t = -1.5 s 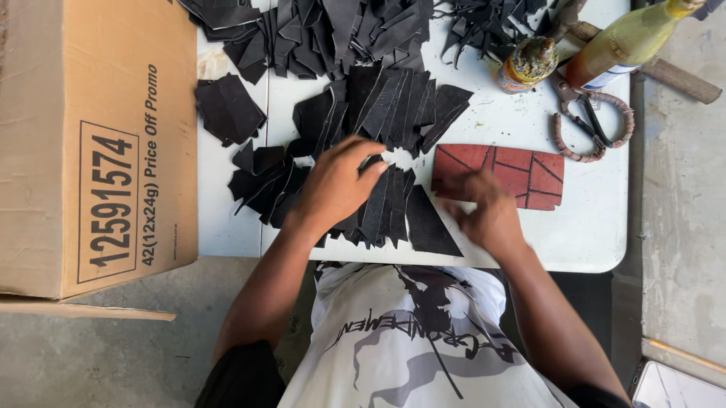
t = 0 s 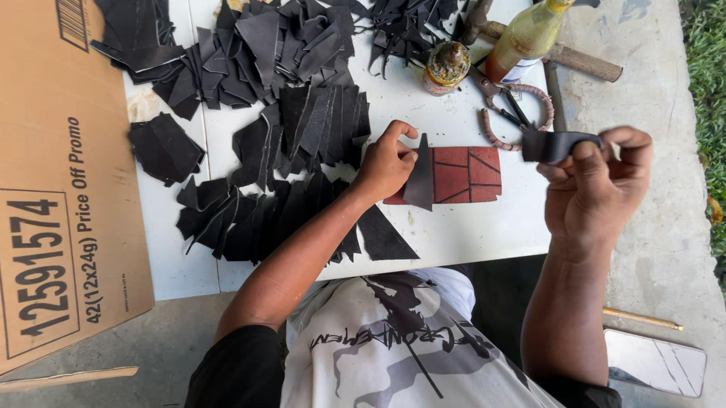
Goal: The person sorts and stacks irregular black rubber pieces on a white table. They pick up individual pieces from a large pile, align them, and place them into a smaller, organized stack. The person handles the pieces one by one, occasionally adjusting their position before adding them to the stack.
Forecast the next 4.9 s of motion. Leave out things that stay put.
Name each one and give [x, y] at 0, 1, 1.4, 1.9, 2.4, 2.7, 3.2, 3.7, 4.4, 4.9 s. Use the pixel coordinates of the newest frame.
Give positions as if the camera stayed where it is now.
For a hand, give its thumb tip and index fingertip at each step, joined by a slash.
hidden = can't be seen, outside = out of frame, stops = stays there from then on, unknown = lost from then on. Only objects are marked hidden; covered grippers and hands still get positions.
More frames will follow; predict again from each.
pointed black rubber piece: [420, 181] [425, 189] [423, 192] [426, 191] [424, 193] stops
jagged black rubber strip: [558, 146] [469, 171] [469, 175] [467, 184] [444, 182] stops
left hand: [415, 156]/[412, 136] [408, 222]/[422, 177] [401, 216]/[416, 184] [408, 216]/[419, 183] [415, 207]/[415, 187] [416, 206]/[416, 186] [415, 205]/[415, 185] [419, 212]/[435, 166] [418, 210]/[433, 167] [415, 225]/[425, 182]
right hand: [592, 142]/[609, 141] [471, 182]/[487, 175] [470, 189]/[499, 153] [474, 182]/[487, 162] [454, 167]/[457, 152] [458, 171]/[458, 159] [449, 162]/[455, 155] [447, 218]/[447, 209] [444, 251]/[442, 226] [470, 216]/[475, 187]

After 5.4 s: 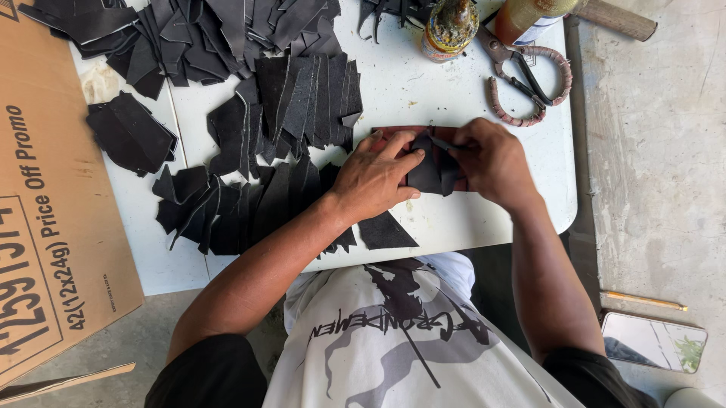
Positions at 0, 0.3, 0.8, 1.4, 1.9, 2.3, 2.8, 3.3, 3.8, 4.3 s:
pointed black rubber piece: [423, 170] [425, 168] [422, 167] [422, 169] [420, 170] [423, 166] [422, 146] [377, 123] [412, 118] [411, 115]
jagged black rubber strip: [447, 156] [510, 166] [446, 151] [447, 138] [436, 135] [436, 130] [443, 125] [522, 111] [464, 129] [459, 130]
left hand: [418, 197]/[419, 154] [418, 187]/[420, 156] [413, 185]/[425, 141] [412, 186]/[419, 145] [412, 175]/[422, 155] [414, 187]/[408, 152] [415, 158]/[400, 148] [383, 139]/[374, 114] [417, 156]/[404, 100] [420, 154]/[402, 100]
right hand: [456, 158]/[463, 149] [518, 170]/[527, 153] [456, 152]/[477, 152] [456, 155]/[459, 149] [453, 154]/[461, 137] [454, 146]/[466, 144] [441, 146]/[447, 136] [480, 147]/[481, 131] [440, 167]/[440, 140] [442, 165]/[445, 133]

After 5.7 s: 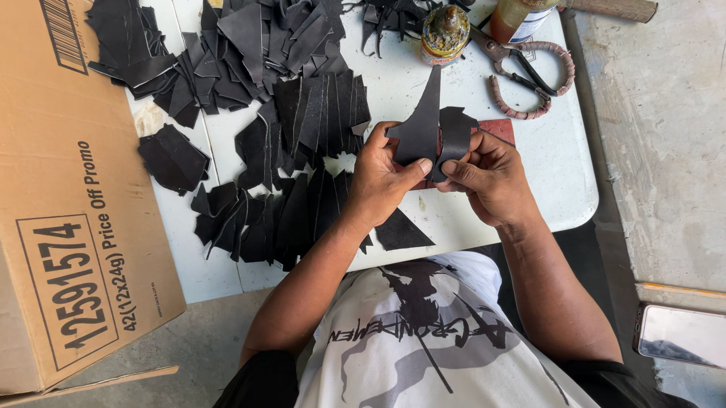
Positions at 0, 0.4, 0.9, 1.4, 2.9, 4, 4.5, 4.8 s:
pointed black rubber piece: [419, 129] [422, 133] [423, 143] [424, 138] [423, 178] [422, 187] stops
jagged black rubber strip: [455, 135] [457, 125] [464, 130] [469, 139] [453, 164] [449, 170] stops
left hand: [426, 164]/[416, 127] [428, 165]/[420, 130] [432, 171]/[426, 142] [425, 155]/[430, 141] [425, 156]/[424, 145] [430, 165]/[437, 155] [434, 151]/[438, 148] [438, 150]/[440, 145]

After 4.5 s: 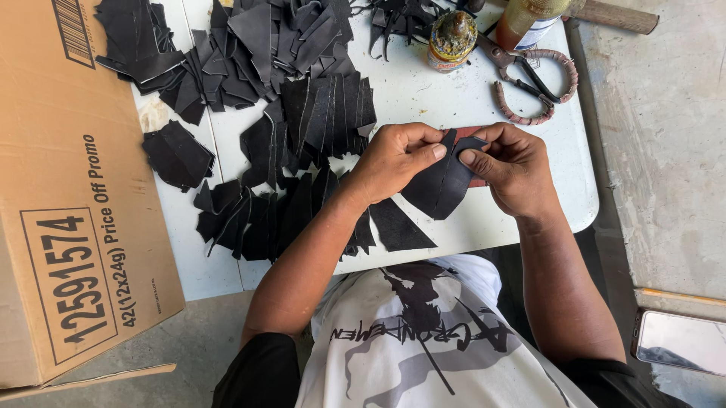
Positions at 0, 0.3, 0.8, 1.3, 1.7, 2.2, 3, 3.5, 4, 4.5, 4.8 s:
pointed black rubber piece: [430, 182] [432, 183] [434, 184] [437, 184] [442, 184] [438, 187] [445, 159] [444, 161] [443, 167] stops
jagged black rubber strip: [456, 176] [458, 176] [460, 177] [460, 175] [464, 175] [467, 173] [474, 154] [473, 156] [464, 156] [457, 154] [456, 151]
left hand: [443, 151]/[446, 148] [447, 150]/[449, 145] [448, 149]/[450, 146] [451, 150]/[451, 152] [456, 148]/[453, 150] [451, 164]/[458, 142] [452, 163]/[454, 145] [445, 166]/[449, 138] [433, 158]/[428, 144] [431, 158]/[419, 144] [429, 157]/[417, 146]
right hand: [467, 155]/[470, 144] [468, 154]/[472, 145] [470, 152]/[473, 144] [469, 150]/[472, 147] [469, 147]/[473, 144] [472, 164]/[475, 137] [464, 171]/[475, 138] [461, 173]/[465, 151] [475, 167]/[487, 133] [478, 186]/[487, 167] [480, 184]/[485, 168]

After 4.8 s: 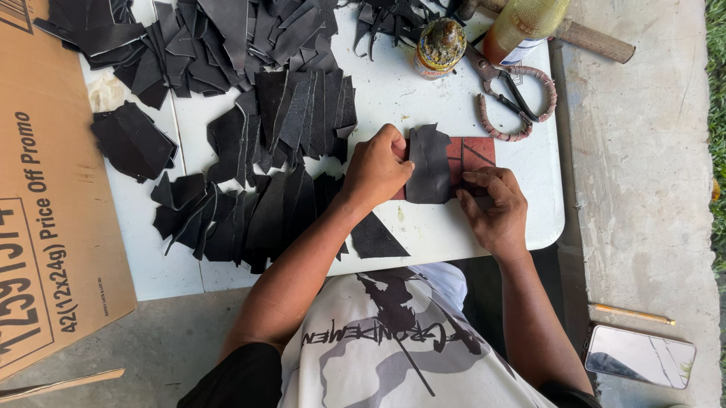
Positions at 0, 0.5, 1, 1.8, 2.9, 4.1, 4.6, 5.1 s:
pointed black rubber piece: [420, 172] [420, 168] [420, 174] [417, 168] [409, 172] [136, 143] stops
jagged black rubber strip: [438, 161] [437, 156] [438, 162] [435, 159] [428, 163] [151, 135] stops
tapered four-sided black rubber piece: [374, 239] [374, 239] [374, 239] [374, 239] [374, 239] [374, 239] [368, 215] [362, 213]
flared pointed black rubber piece: hidden hidden hidden hidden hidden hidden [331, 204] [341, 223]
left hand: [411, 164]/[400, 152] [416, 164]/[396, 145] [412, 172]/[379, 150] [419, 183]/[405, 123] [414, 181]/[402, 181] [223, 154]/[194, 142] [344, 224]/[326, 194] [329, 214]/[325, 205]
right hand: [459, 195]/[465, 180] [453, 199]/[457, 179] [448, 203]/[491, 151] [446, 183]/[459, 148] [431, 175]/[439, 180] [379, 230]/[388, 201] [371, 254]/[367, 209] [349, 247]/[352, 216]

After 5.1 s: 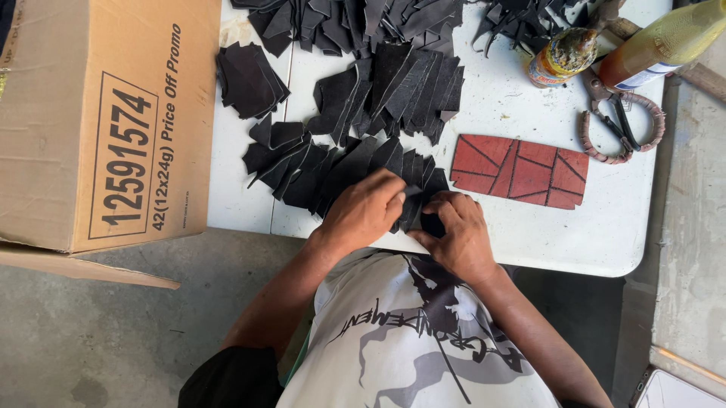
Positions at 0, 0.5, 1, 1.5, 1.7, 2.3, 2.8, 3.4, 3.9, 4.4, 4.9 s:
tapered four-sided black rubber piece: [434, 204] [431, 223] [432, 223] [432, 208] [482, 189] [490, 173] [494, 173] stops
flared pointed black rubber piece: [413, 209] [477, 192] [537, 183] [556, 193] [553, 187] [549, 185] [527, 188] stops
left hand: [402, 197]/[399, 188] [401, 216]/[408, 180] [420, 214]/[438, 199] [437, 233]/[439, 228] [492, 177]/[502, 160] [504, 145]/[510, 133] [508, 143]/[510, 128] [509, 144]/[511, 129] [517, 144]/[519, 129] [487, 178]/[513, 150] [486, 178]/[512, 150]
right hand: [412, 234]/[426, 204] [516, 195]/[509, 193] [553, 201]/[562, 177] [562, 210]/[579, 198] [573, 203]/[578, 194] [550, 205]/[567, 189] [530, 208]/[546, 198] [511, 226]/[543, 195] [505, 225]/[541, 191] [507, 229]/[537, 196] [506, 230]/[521, 201]

